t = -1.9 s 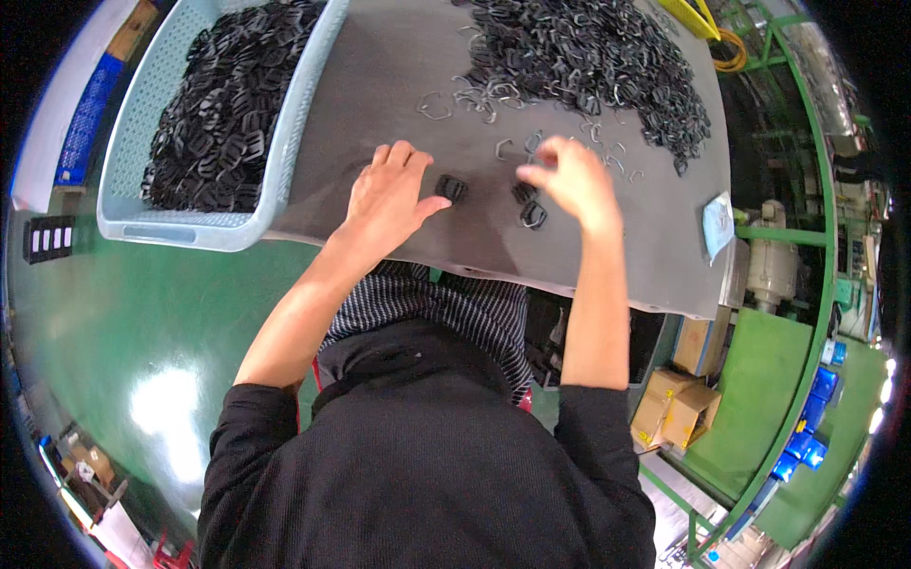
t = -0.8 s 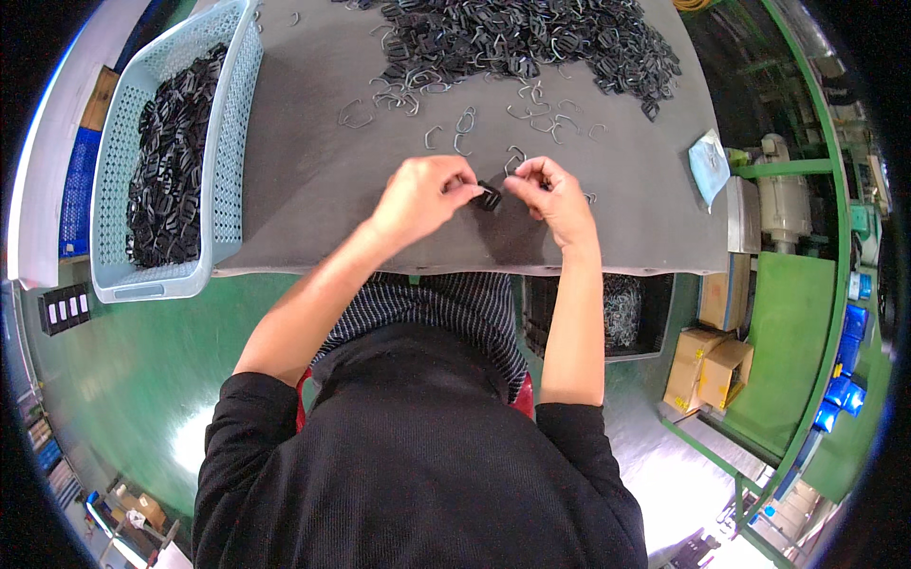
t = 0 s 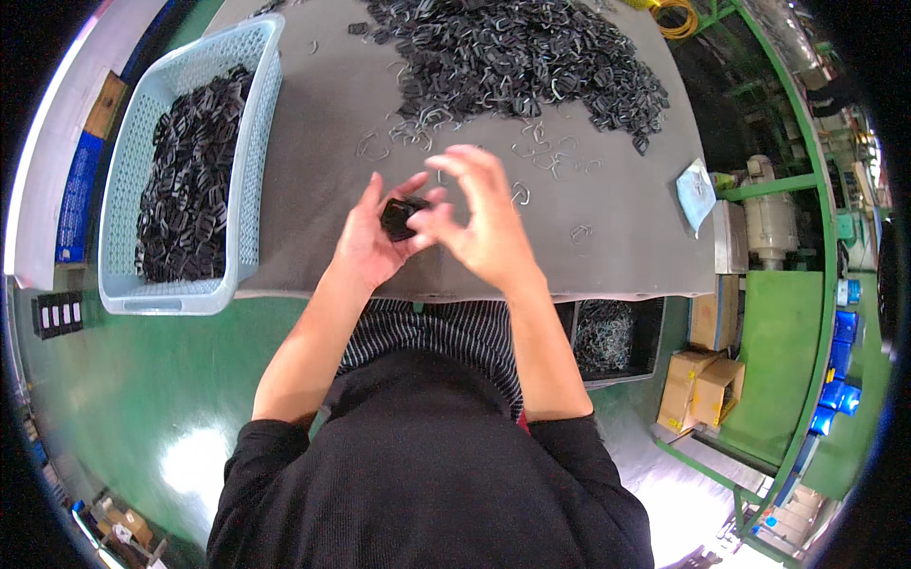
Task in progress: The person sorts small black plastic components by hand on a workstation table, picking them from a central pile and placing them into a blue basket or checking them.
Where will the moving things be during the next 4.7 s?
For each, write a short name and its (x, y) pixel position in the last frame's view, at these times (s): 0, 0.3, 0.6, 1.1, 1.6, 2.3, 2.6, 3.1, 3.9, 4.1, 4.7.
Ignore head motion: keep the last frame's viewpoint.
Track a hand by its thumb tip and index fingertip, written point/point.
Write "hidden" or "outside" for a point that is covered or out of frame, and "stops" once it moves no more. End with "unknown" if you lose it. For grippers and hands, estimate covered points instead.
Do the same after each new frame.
bunch of thin curved scraps: (427, 147) (427, 147) (465, 152) (473, 155) (499, 189) hidden hidden hidden hidden hidden hidden
batch of black plastic buckles: hidden (466, 87) (466, 87) (466, 87) (466, 87) (466, 87) (466, 87) (494, 62) (488, 142) (483, 149) (454, 139)
left hand: (373, 169)/(418, 179) (165, 155)/(168, 152) (358, 145)/(350, 121) (465, 174)/(472, 147) (378, 137)/(389, 117) (454, 140)/(455, 111) (437, 77)/(405, 55) (482, 19)/(468, 10) (428, 89)/(422, 75) (460, 178)/(459, 135) (428, 117)/(414, 88)
right hand: (437, 209)/(459, 165) (549, 159)/(579, 141) (480, 161)/(500, 131) (476, 158)/(480, 131) (462, 182)/(466, 152) (639, 313)/(643, 307) (572, 140)/(589, 125) (523, 34)/(550, 38) (574, 124)/(595, 97) (554, 152)/(572, 113) (580, 156)/(580, 144)

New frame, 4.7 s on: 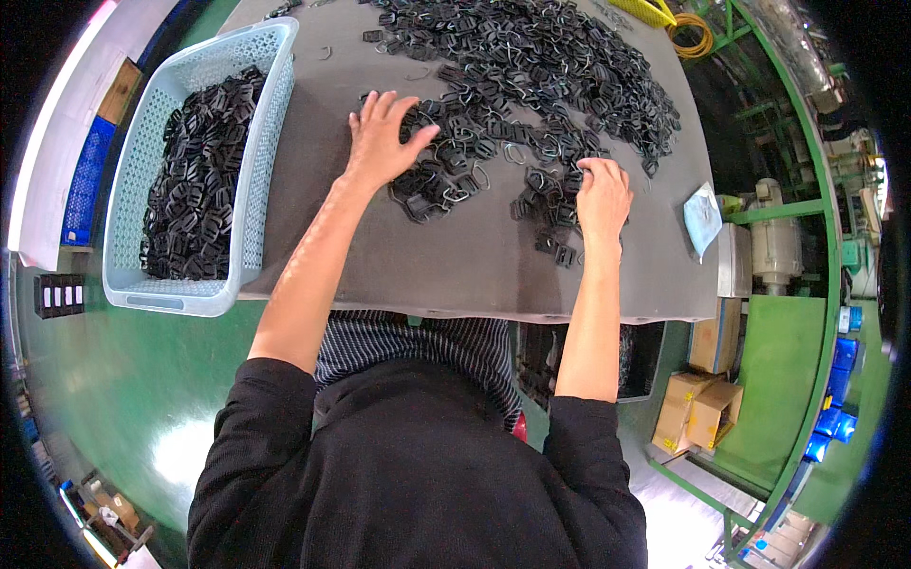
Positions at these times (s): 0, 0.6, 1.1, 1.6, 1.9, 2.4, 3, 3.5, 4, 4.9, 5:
batch of black plastic buckles: (455, 154) (422, 167) (413, 183) stops
handful of black plastic buckles: hidden hidden hidden hidden (370, 95) (349, 146) (321, 148) (329, 183) (314, 193) hidden hidden
handful of black plastic buckles: hidden hidden hidden hidden (401, 118) (382, 132) (368, 145) (412, 132) (271, 71) (278, 85) (246, 85)
left hand: (430, 130)/(418, 101) (384, 93)/(381, 102) (380, 123)/(375, 146) (361, 88)/(354, 84) (381, 98)/(368, 91) (358, 150)/(340, 145) (350, 140)/(348, 150) (338, 149)/(352, 149) (311, 155)/(330, 162) (217, 171)/(195, 173) (192, 165)/(171, 167)
right hand: (582, 173)/(582, 161) (458, 130)/(464, 113) (460, 124)/(462, 114) (441, 97)/(446, 90) (398, 125)/(419, 111) (388, 139)/(407, 129) (374, 151)/(398, 137) (398, 146)/(398, 133) (262, 118)/(275, 87) (270, 122)/(285, 94) (244, 122)/(256, 91)

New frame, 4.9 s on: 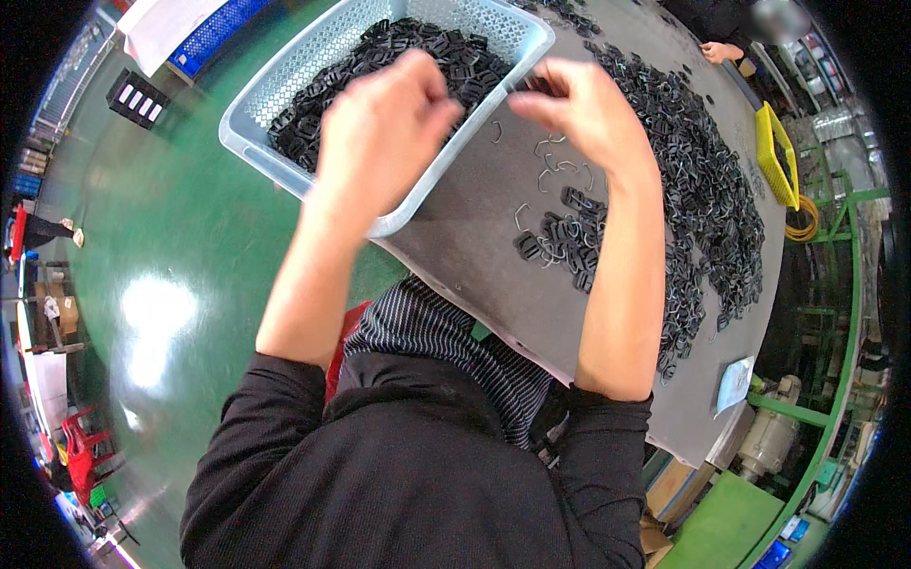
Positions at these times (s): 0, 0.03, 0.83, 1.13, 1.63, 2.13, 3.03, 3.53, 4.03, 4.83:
handful of black plastic buckles: (538, 85) (519, 64) hidden hidden hidden hidden hidden hidden hidden hidden
handful of black plastic buckles: hidden hidden hidden hidden hidden hidden (534, 145) (540, 185) (537, 162) (542, 199)
handful of black plastic buckles: hidden hidden hidden hidden hidden hidden (620, 237) (620, 229) (573, 169) (610, 233)
left hand: (455, 114)/(429, 97) (436, 89)/(410, 72) (210, 180)/(206, 172) (333, 248)/(328, 232) (563, 205)/(574, 185) (545, 160)/(544, 159) (543, 141)/(543, 140) (543, 189)/(529, 176) (524, 145)/(529, 153) (544, 190)/(530, 182)
right hand: (515, 109)/(533, 95) (503, 93)/(518, 74) (440, 101)/(406, 105) (474, 90)/(447, 85) (581, 252)/(612, 205) (614, 220)/(617, 211) (612, 212)/(614, 215) (618, 211)/(615, 209) (579, 169)/(584, 173) (604, 224)/(603, 219)

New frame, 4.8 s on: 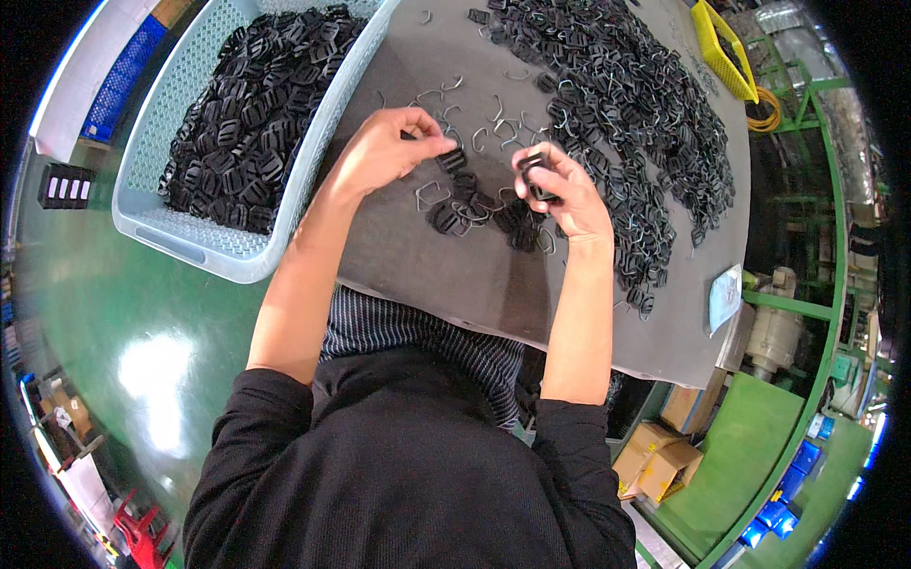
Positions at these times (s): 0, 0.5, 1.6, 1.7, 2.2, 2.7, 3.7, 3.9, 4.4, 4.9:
handful of black plastic buckles: (450, 158) (395, 167) hidden hidden hidden hidden hidden hidden hidden hidden
handful of black plastic buckles: (537, 176) (493, 178) (584, 185) (587, 183) hidden hidden hidden hidden hidden hidden
handful of black plastic buckles: hidden hidden hidden hidden hidden (528, 184) (482, 183) (420, 166) hidden hidden
handful of black plastic buckles: hidden hidden hidden hidden hidden hidden (594, 225) (544, 200) (506, 178) hidden
left hand: (448, 148)/(432, 143) (392, 119)/(413, 126) (284, 114)/(262, 92) (378, 152)/(365, 121) (544, 227)/(541, 197) (528, 185)/(513, 174) (495, 201)/(483, 191) (436, 135)/(438, 154) (378, 121)/(393, 140) (327, 205)/(323, 188)
right hand: (526, 169)/(526, 162) (474, 196)/(489, 177) (577, 195)/(593, 181) (582, 191)/(597, 181) (314, 84)/(339, 42) (561, 184)/(572, 171) (577, 217)/(576, 212) (518, 197)/(520, 193) (510, 179)/(522, 175) (301, 47)/(354, 2)

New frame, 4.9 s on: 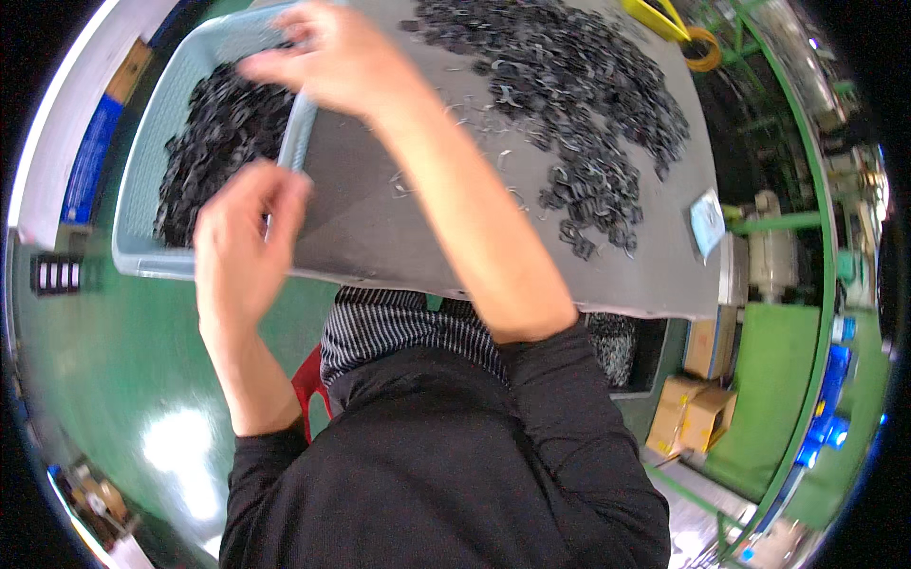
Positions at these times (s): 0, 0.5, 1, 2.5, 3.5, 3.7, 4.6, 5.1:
bunch of thin curved scraps: (426, 136) (423, 135) (383, 127) (390, 113) stops
handful of black plastic buckles: hidden hidden hidden (433, 125) (440, 129) (440, 138) (441, 144) (402, 154)
handful of black plastic buckles: hidden hidden hidden (517, 134) (534, 153) (507, 153) (458, 105) hidden
left hand: (303, 199)/(297, 188) (520, 197)/(524, 153) (434, 163)/(439, 133) (436, 106)/(448, 111) (445, 124)/(449, 120) (444, 133)/(452, 126) (435, 140)/(430, 133) (405, 129)/(418, 143)
right hand: (258, 75)/(291, 34) (565, 218)/(610, 197) (573, 155)/(580, 142) (507, 134)/(508, 127) (519, 128)/(518, 133) (498, 157)/(509, 147) (454, 109)/(461, 95) (321, 47)/(329, 1)

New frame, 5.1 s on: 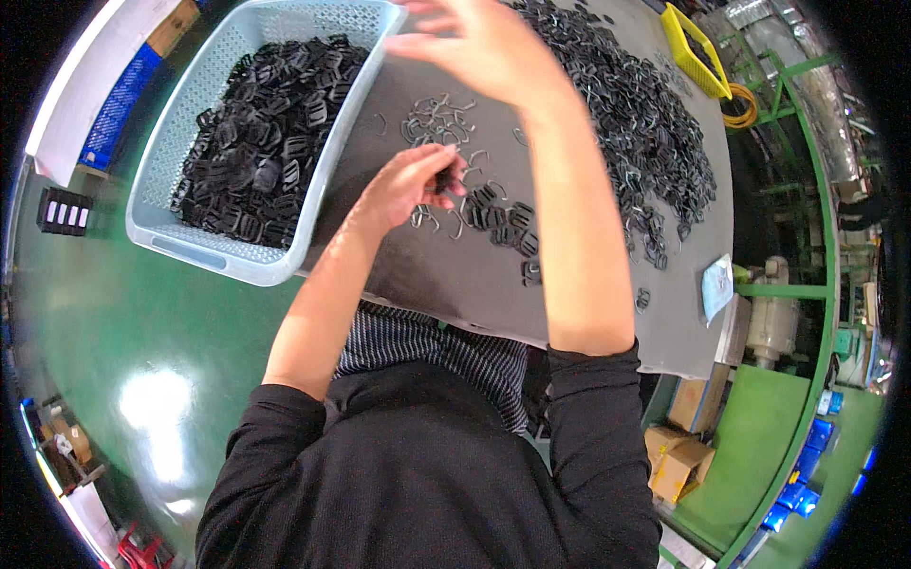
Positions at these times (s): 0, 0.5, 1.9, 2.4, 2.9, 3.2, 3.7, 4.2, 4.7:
handful of black plastic buckles: (444, 178) (482, 183) (431, 188) (485, 210) (534, 273) hidden hidden hidden hidden
handful of black plastic buckles: hidden (548, 202) (504, 237) (574, 255) (598, 262) (549, 242) (504, 163) hidden hidden
left hand: (453, 154)/(462, 170) (491, 194)/(478, 186) (455, 162)/(465, 168) (492, 214)/(480, 208) (537, 286)/(532, 259) (527, 250)/(521, 240) (405, 115)/(388, 119) (523, 222)/(540, 202) (483, 183)/(490, 154)
right hand: (389, 56)/(405, 7) (538, 208)/(559, 203) (502, 239)/(514, 229) (561, 233)/(560, 237) (596, 241)/(590, 239) (539, 253)/(560, 238) (478, 163)/(492, 153) (615, 225)/(639, 215) (544, 202)/(566, 185)

